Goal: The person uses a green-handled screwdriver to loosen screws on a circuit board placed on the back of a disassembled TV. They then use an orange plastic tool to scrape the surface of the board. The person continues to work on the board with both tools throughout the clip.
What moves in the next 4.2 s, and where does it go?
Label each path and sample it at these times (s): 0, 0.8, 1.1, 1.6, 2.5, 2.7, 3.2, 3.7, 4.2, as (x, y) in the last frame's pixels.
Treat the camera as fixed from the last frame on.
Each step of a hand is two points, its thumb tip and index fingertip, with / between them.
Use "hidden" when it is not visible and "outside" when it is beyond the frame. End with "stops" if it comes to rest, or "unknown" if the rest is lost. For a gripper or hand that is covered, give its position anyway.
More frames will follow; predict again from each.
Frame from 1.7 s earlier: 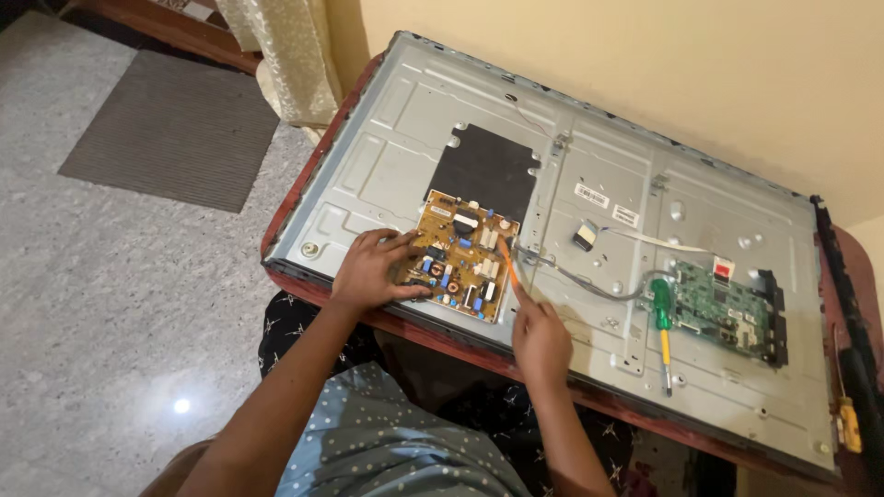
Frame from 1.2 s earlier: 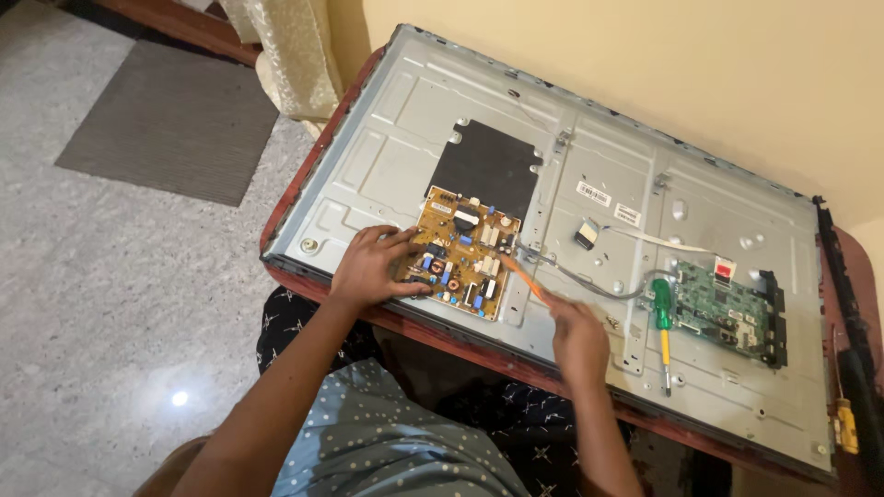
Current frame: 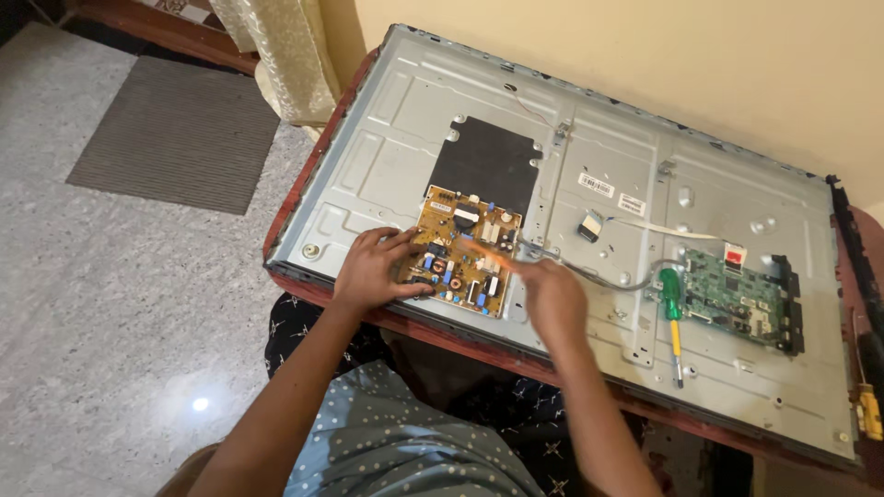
orange plastic toothbrush: (503, 260) (518, 285) (508, 280) (526, 270) (471, 265) (464, 250) (451, 244) (458, 238) (473, 240)
right hand: (533, 277)/(512, 270) (547, 294)/(528, 283) (549, 290)/(525, 282) (553, 290)/(533, 275) (498, 286)/(481, 271) (494, 268)/(475, 256) (474, 263)/(459, 249) (484, 262)/(468, 241) (497, 257)/(478, 242)

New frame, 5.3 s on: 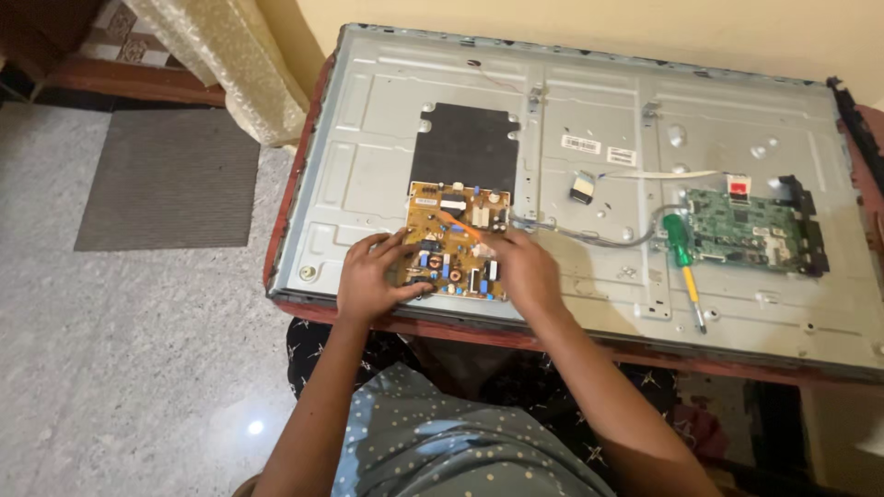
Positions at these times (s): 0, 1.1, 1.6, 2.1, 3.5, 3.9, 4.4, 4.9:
orange plastic toothbrush: (472, 232) (447, 219) (431, 250) (468, 240) (461, 237) (473, 255) (462, 275) (459, 269)
left hand: (431, 289)/(413, 247) (431, 294)/(400, 230) (419, 271)/(378, 217) (416, 270)/(391, 224) (428, 291)/(390, 220) (430, 288)/(398, 224) stops
right hand: (506, 259)/(481, 239) (468, 246)/(450, 228) (456, 254)/(437, 227) (508, 253)/(483, 239) (499, 245)/(476, 237) (499, 273)/(483, 258) (473, 321)/(468, 290) (463, 316)/(462, 287)

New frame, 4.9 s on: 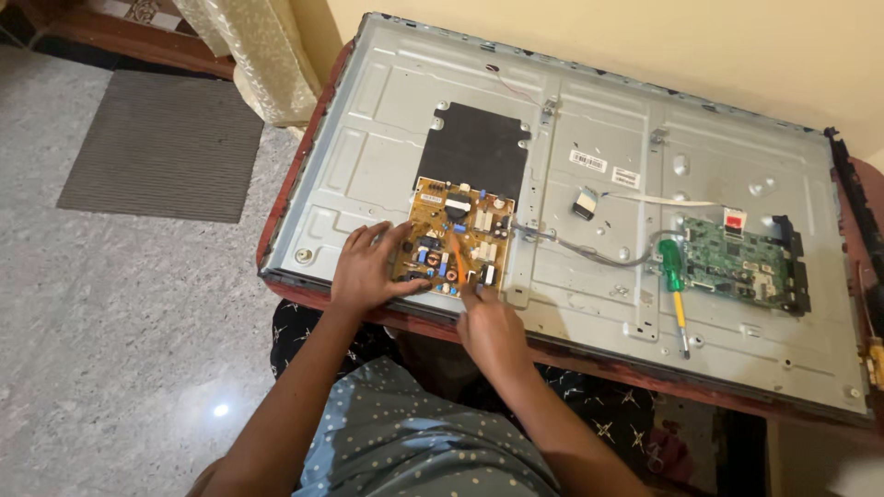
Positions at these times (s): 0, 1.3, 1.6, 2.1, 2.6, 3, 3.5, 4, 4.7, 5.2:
orange plastic toothbrush: (461, 269) (495, 282) (476, 286) (483, 292) (503, 268) (505, 273) (521, 295) (516, 306) (522, 314) (535, 310)
right hand: (462, 316)/(463, 287) (513, 310)/(501, 287) (484, 329)/(482, 300) (499, 332)/(493, 306) (515, 305)/(511, 277) (516, 310)/(513, 283) (536, 330)/(532, 306) (529, 343)/(528, 315) (556, 348)/(541, 324) (562, 321)/(551, 310)

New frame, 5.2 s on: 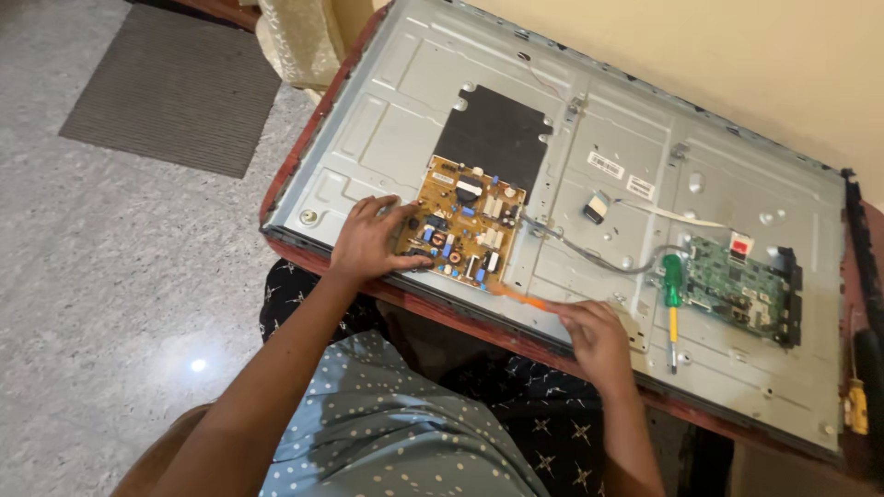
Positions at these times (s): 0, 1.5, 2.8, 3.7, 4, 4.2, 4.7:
orange plastic toothbrush: (533, 301) (485, 300) (466, 289) (462, 258) (463, 258) (446, 253) (465, 249)
left hand: (429, 264)/(414, 206) (428, 262)/(412, 202) (416, 233)/(414, 207) (403, 223)/(413, 202) (407, 224)/(411, 204) (403, 223)/(412, 204) (401, 219)/(410, 202)
right hand: (558, 315)/(548, 303) (484, 342)/(490, 310) (497, 320)/(481, 296) (500, 273)/(474, 260) (502, 274)/(479, 258) (488, 269)/(459, 253) (492, 275)/(475, 257)

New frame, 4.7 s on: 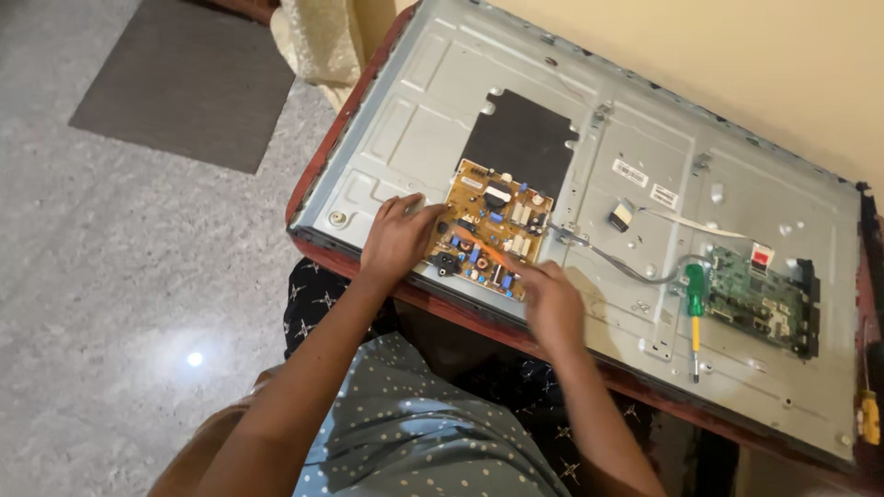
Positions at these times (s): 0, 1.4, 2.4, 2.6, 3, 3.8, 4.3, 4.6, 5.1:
orange plastic toothbrush: (497, 254) (513, 222) (433, 231) (428, 246) (428, 247) (413, 253) (426, 228) (426, 245) (428, 238)
left hand: (433, 222)/(443, 205) (476, 245)/(471, 224) (407, 265)/(425, 232) (410, 288)/(422, 250) (412, 273)/(425, 246) (397, 285)/(406, 255) (407, 259)/(420, 226) (406, 275)/(422, 247) (408, 265)/(423, 239)
right hand: (525, 281)/(508, 262) (515, 286)/(525, 233) (470, 274)/(476, 239) stops

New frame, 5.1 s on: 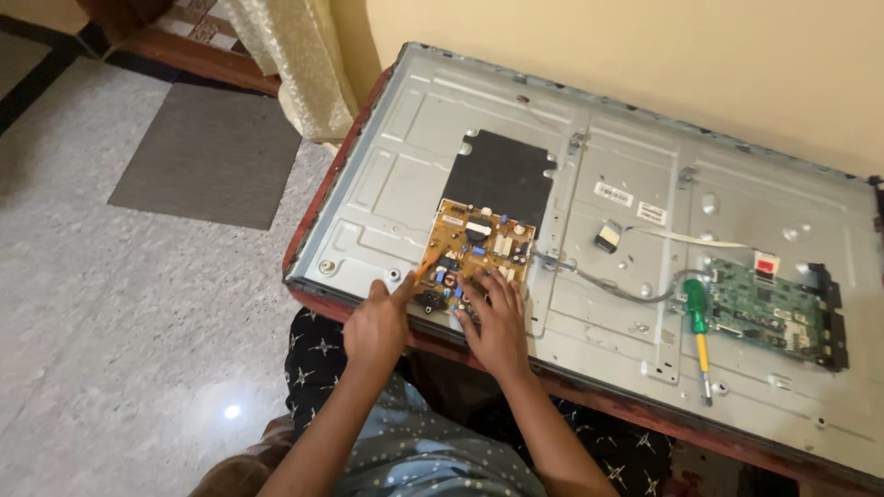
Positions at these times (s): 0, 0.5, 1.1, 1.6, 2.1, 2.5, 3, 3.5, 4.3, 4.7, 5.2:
orange plastic toothbrush: (416, 276) (430, 229) (436, 239) (441, 232) (448, 228) (465, 249) (478, 256) (472, 257) (462, 243) (490, 248) (523, 240)
left hand: (398, 304)/(412, 277) (412, 260)/(424, 226) (429, 260)/(436, 236) (426, 257)/(441, 230) (437, 250)/(439, 229) (479, 274)/(477, 263) (452, 312)/(422, 252) (454, 310)/(428, 256) stops
right hand: (458, 310)/(460, 277) (460, 312)/(463, 280) (466, 312)/(466, 282) (465, 313)/(468, 286) (463, 316)/(466, 283) (479, 293)/(469, 262) (501, 277)/(487, 258) (494, 280)/(486, 258) (486, 262)/(473, 239) (505, 264)/(493, 248) (545, 254)/(535, 245)

